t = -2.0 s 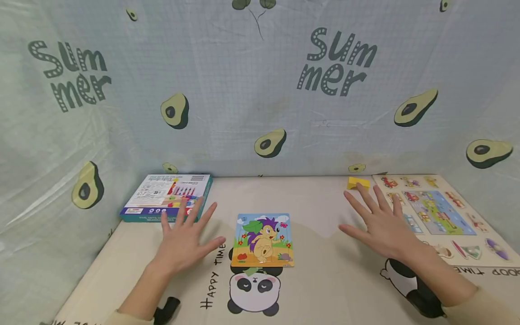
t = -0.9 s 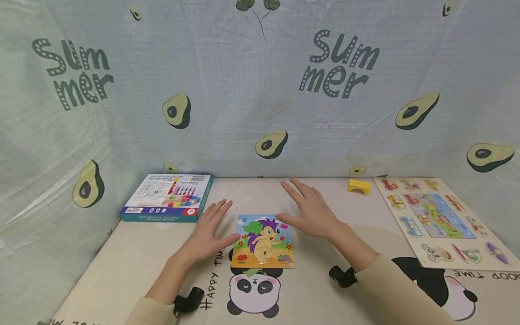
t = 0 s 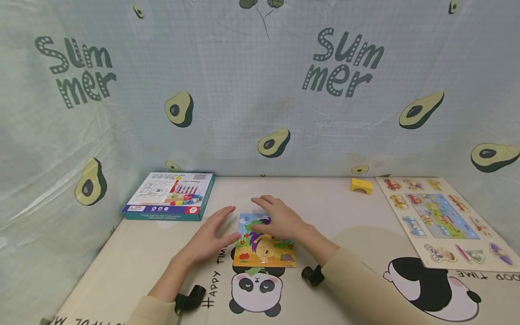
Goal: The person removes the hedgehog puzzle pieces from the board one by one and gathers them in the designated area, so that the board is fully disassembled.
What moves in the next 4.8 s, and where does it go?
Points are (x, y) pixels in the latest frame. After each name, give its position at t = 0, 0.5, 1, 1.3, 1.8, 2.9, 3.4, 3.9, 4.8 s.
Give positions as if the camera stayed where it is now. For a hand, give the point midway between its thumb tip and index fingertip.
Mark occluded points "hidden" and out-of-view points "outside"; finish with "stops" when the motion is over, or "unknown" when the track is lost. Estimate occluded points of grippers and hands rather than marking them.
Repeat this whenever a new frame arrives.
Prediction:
blue sky and green leaf corner puzzle piece: (249, 223) (249, 223) (249, 223) (249, 223) (249, 223) (250, 221) (250, 222) (255, 216) (297, 214)
left hand: (234, 220) (239, 225) (241, 229) stops
right hand: (247, 214) (243, 221) (244, 223) (244, 224) (244, 224) (244, 223) (244, 217) (250, 212) (293, 210)

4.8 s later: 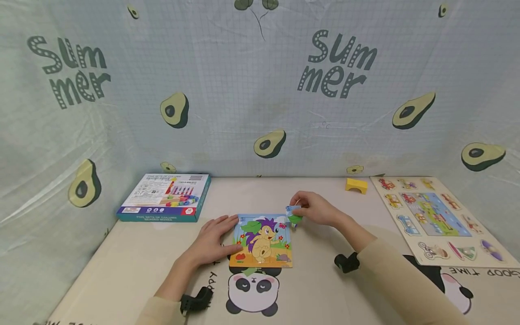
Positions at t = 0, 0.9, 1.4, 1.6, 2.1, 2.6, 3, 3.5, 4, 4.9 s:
right hand: (289, 209) (293, 213) (293, 214) (293, 214) (293, 221) (294, 219) (293, 217) (282, 209) (266, 214) (256, 225)

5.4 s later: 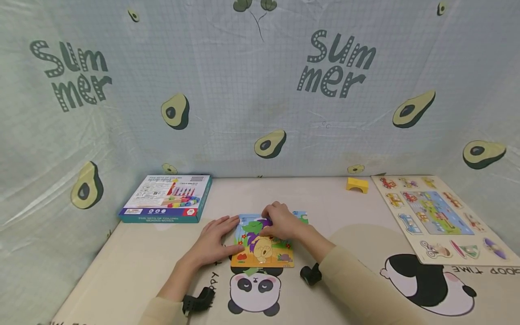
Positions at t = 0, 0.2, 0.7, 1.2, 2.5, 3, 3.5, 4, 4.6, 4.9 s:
green leaf and purple spikes puzzle piece: (263, 223) (263, 223) (263, 221) (262, 220) (275, 218) (291, 219) (304, 215) (306, 212) (311, 213) (315, 215)
right hand: (256, 224) (256, 224) (257, 222) (260, 219) (273, 213) (290, 214) (302, 211) (304, 208) (308, 208) (313, 210)

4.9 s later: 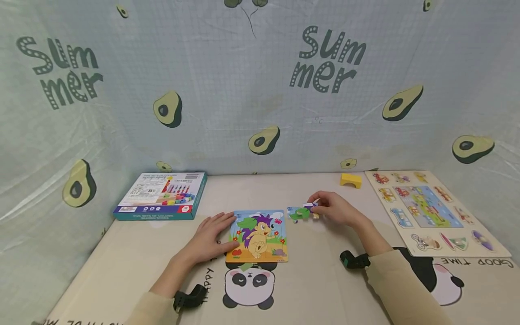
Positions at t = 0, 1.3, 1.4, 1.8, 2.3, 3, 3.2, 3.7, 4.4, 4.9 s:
right hand: (307, 206) (312, 213) (312, 213) (312, 213) (311, 212) (305, 205) (298, 205) (276, 206) (271, 215) (269, 220)

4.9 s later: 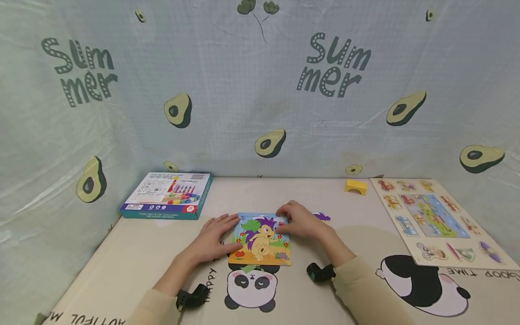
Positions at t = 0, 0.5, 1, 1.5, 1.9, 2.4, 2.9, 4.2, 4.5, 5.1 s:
cloud and pink butterfly corner puzzle piece: (278, 222) (277, 222) (278, 220) (278, 219) (284, 214) (305, 210) (323, 212) (337, 219) stops
right hand: (272, 223) (272, 222) (271, 217) (272, 214) (279, 208) (301, 203) (318, 206) (333, 215) (334, 215) (334, 220)

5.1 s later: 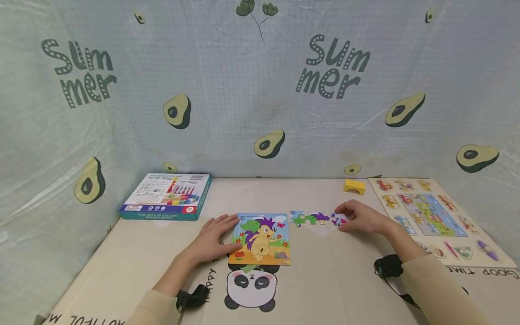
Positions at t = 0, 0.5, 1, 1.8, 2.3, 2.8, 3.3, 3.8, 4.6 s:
right hand: (333, 220) (332, 214) (312, 205) (269, 210) (254, 218) (245, 225) (242, 231) (243, 236) (245, 231)

